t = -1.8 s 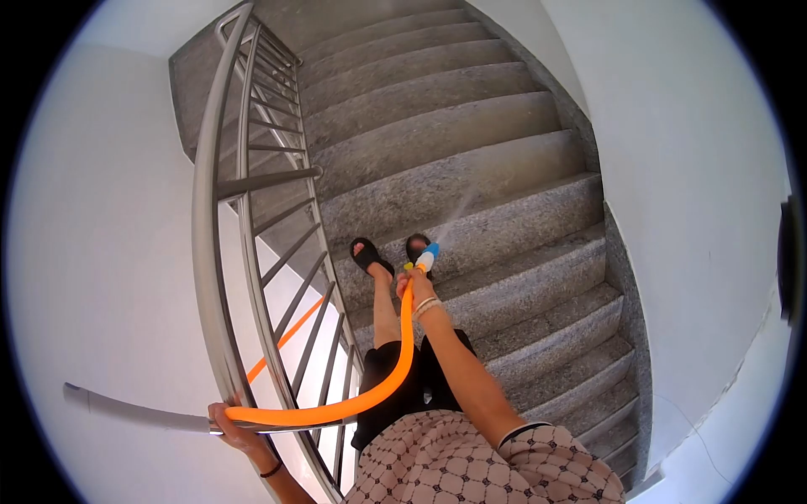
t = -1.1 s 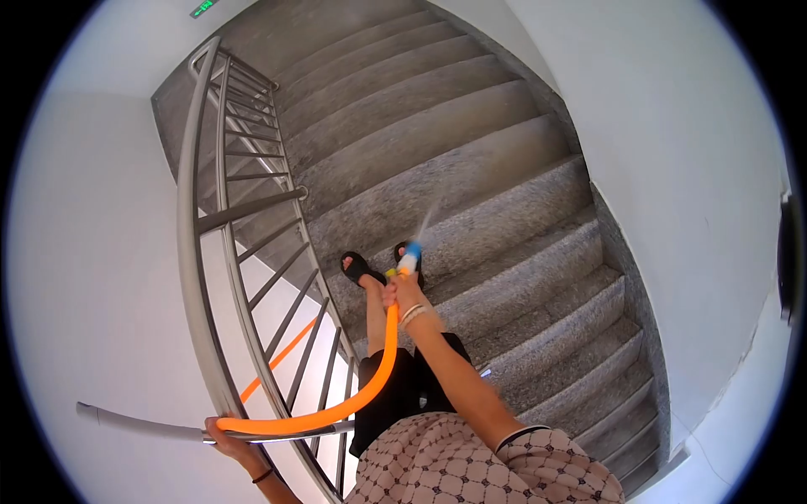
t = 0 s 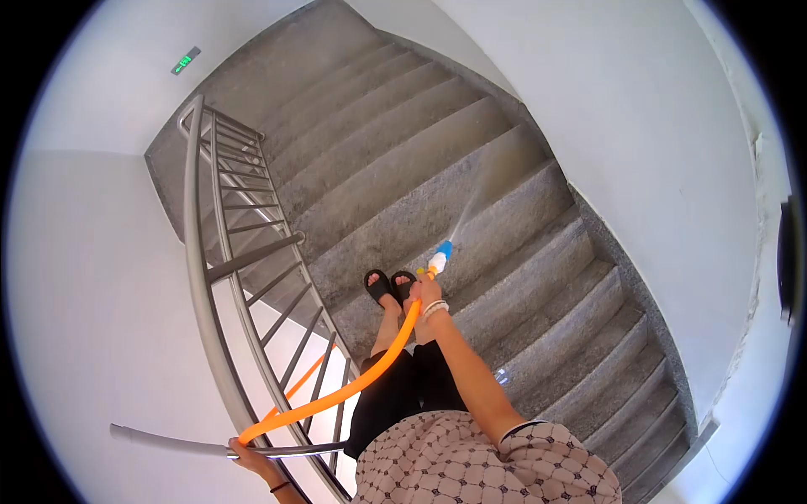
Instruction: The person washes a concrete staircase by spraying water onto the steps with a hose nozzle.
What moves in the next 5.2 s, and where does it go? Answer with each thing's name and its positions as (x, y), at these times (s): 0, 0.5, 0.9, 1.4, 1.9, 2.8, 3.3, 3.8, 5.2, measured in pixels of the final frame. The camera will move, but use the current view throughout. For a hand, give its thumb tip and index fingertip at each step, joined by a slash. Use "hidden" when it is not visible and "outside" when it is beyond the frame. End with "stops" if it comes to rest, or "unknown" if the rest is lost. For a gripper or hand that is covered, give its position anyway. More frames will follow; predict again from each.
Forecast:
orange hose with blue and white spray nozzle: (361, 383) (359, 399) (367, 364) (373, 357) (372, 361) (374, 367) (375, 368) (374, 366) (385, 375)
right hand: (421, 273)/(419, 281) (408, 287)/(404, 295) (429, 271)/(426, 277) (442, 265)/(440, 269) (447, 272)/(446, 277) (439, 271)/(438, 277) (443, 280)/(443, 284) (445, 273)/(445, 279) (457, 291)/(459, 295)

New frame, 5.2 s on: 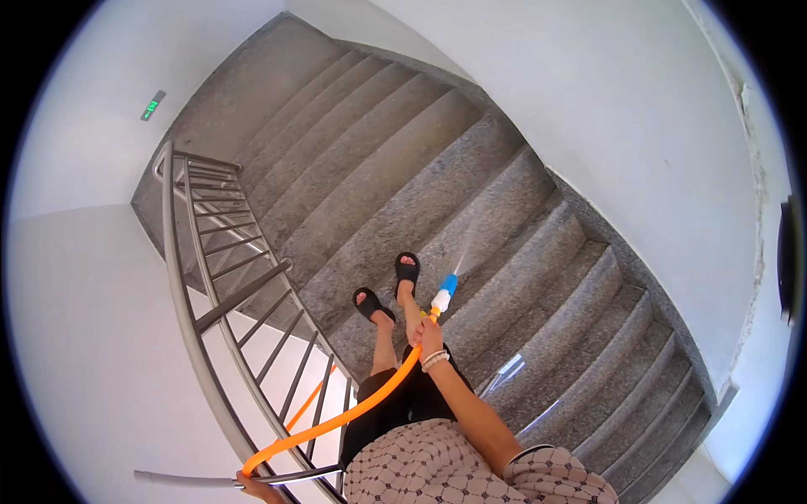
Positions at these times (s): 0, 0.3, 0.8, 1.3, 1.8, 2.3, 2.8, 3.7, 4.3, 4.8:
orange hose with blue and white spray nozzle: (359, 408) (360, 408) (359, 404) (362, 410) (353, 413) (304, 409) (279, 368) (248, 341) (248, 338) (255, 342)
long metal pole with gray grip: (235, 483) (234, 483) (235, 483) (234, 483) (234, 484) (211, 459) (206, 453) (171, 411) (171, 405) (172, 403)
left hand: (236, 472)/(250, 474) (238, 472)/(250, 474) (237, 472)/(250, 474) (237, 472)/(250, 475) (237, 472)/(248, 474) (211, 448)/(222, 453) (206, 438)/(217, 440) (183, 390)/(192, 395) stops
right hand: (422, 317)/(425, 321) (425, 317)/(427, 322) (419, 308)/(420, 311) (431, 317)/(432, 322) (419, 309)/(420, 313) (330, 305)/(334, 312) (282, 287)/(282, 292) (243, 276)/(241, 279) (256, 254)/(255, 258) (244, 274)/(244, 278)

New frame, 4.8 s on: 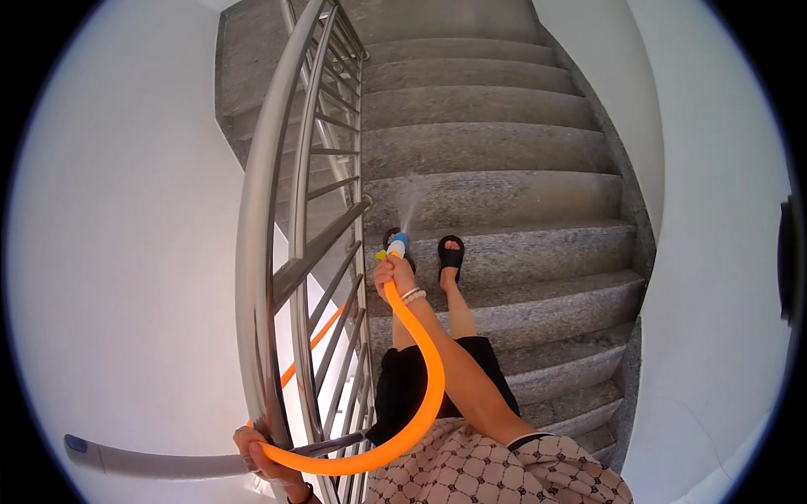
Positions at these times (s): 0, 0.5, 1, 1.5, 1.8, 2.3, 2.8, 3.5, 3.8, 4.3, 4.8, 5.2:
orange hose with blue and white spray nozzle: (422, 422) (407, 412) (417, 412) (424, 402) (431, 386) (448, 398) (424, 388) (442, 375) (449, 371) (443, 376) (454, 378) (456, 382)
long metal pole with gray grip: (224, 465) (231, 464) (233, 461) (238, 460) (244, 461) (239, 458) (241, 455) (241, 453) (246, 456) (241, 450) (250, 456) (252, 458)
right hand: (387, 253)/(388, 262) (452, 236)/(451, 245) (473, 259)/(472, 269) (481, 269)/(480, 277) (508, 265)/(506, 274) (534, 264)/(527, 267) (506, 279)/(501, 289) (537, 268)/(530, 270) (543, 269)/(534, 271) (539, 282)/(532, 290) (547, 291)/(540, 300) (545, 290)/(538, 300)

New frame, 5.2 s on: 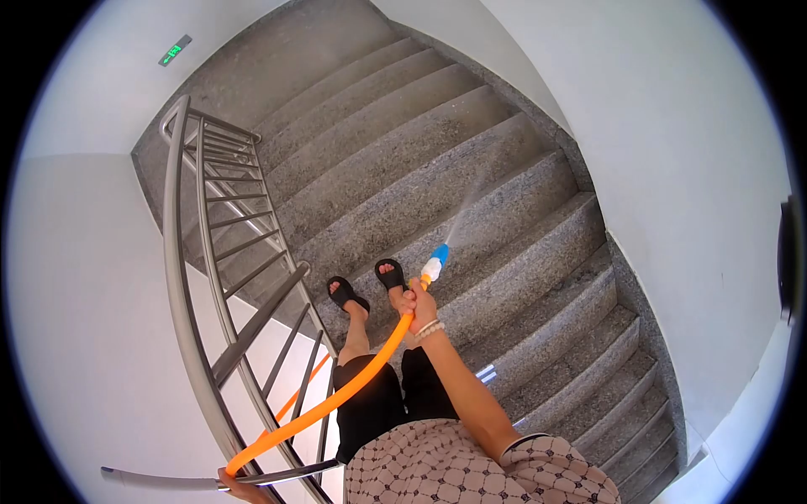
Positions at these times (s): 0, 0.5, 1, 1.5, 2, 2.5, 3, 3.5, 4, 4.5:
orange hose with blue and white spray nozzle: (342, 396) (340, 391) (343, 391) (343, 391) (346, 395) (348, 395) (352, 395) (317, 376) (316, 366) (293, 345)
long metal pole with gray grip: (217, 484) (217, 484) (217, 483) (217, 483) (217, 483) (217, 482) (216, 481) (189, 431) stops
left hand: (219, 470)/(235, 476) (220, 470)/(234, 473) (219, 469)/(234, 473) (220, 468)/(233, 471) (219, 469)/(234, 473) (219, 468)/(233, 471) (214, 463)/(227, 462) (193, 420)/(202, 422) (191, 422)/(201, 428) (190, 422)/(201, 430)
right hand: (419, 277)/(414, 291) (418, 273)/(412, 281) (424, 277)/(420, 287) (428, 279)/(424, 288) (427, 280)/(425, 289) (435, 290)/(431, 299) (434, 288)/(431, 298) (442, 293)/(437, 303) (424, 264)/(421, 275) (357, 230)/(355, 241)

